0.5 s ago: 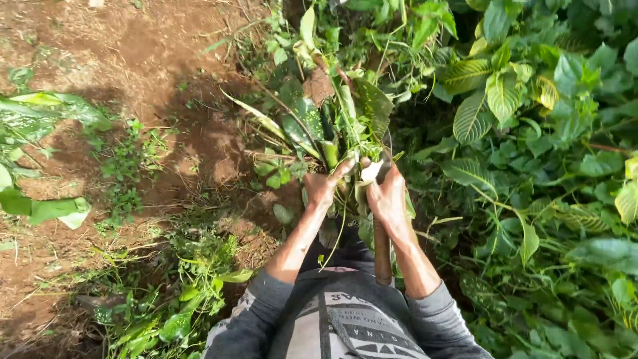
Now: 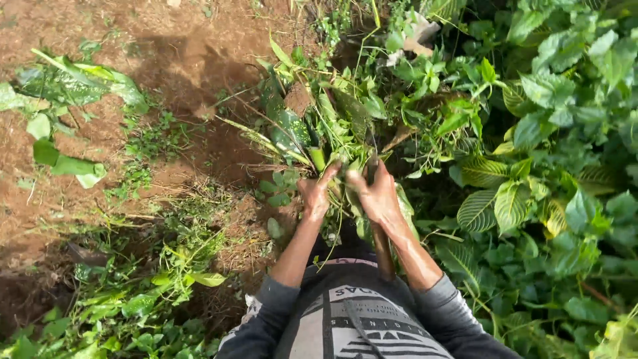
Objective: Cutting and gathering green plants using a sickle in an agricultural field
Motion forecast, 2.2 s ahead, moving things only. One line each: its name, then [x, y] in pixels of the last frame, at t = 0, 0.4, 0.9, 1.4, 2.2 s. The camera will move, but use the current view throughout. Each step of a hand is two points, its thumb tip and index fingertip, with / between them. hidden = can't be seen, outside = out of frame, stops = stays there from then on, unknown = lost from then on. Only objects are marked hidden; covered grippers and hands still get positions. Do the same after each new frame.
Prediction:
bundle of cut green plants: [327, 130] [297, 82] outside outside hidden
sickle with wooden handle: [377, 199] [365, 138] outside outside hidden
left hand: [348, 161]/[340, 174] [332, 116]/[330, 125] outside/[226, 11] outside unknown
right hand: [339, 176]/[355, 178] [321, 118]/[345, 121] outside outside unknown

